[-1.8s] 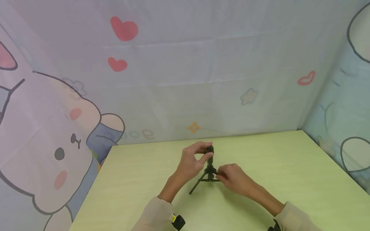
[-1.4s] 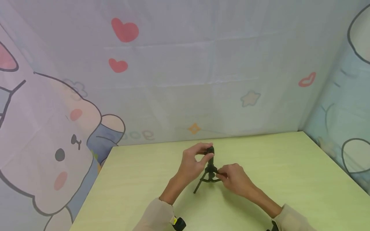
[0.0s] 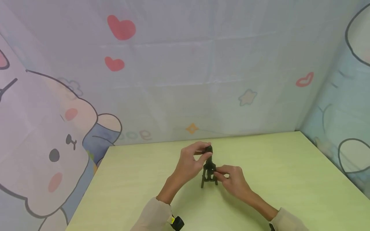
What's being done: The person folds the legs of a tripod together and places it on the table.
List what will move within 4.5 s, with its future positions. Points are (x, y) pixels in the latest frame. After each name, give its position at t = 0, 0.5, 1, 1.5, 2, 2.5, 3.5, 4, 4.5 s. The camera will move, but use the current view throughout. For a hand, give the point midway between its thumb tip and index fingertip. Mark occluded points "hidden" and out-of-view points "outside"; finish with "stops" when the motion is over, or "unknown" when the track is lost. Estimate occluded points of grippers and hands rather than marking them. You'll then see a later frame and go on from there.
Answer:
left hand: (209, 148) (207, 147) (201, 163) (200, 178) stops

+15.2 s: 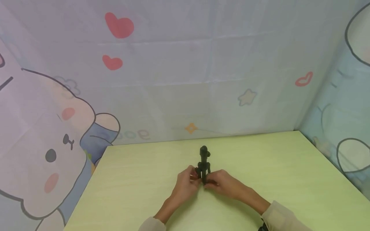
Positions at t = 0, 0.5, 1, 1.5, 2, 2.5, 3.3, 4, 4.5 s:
left hand: (198, 174) (198, 176) (200, 175) (200, 176) (201, 176) (202, 176) (202, 175) (201, 173) (204, 156)
right hand: (202, 182) (206, 179) (207, 177) (205, 177) (205, 179) (206, 180) (205, 182) (206, 175) (206, 176)

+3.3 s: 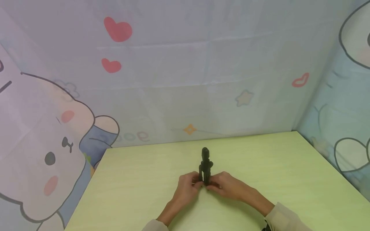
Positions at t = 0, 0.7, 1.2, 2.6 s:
left hand: (201, 176) (201, 174) (203, 157) (189, 159)
right hand: (204, 183) (205, 176) (205, 177) (213, 172)

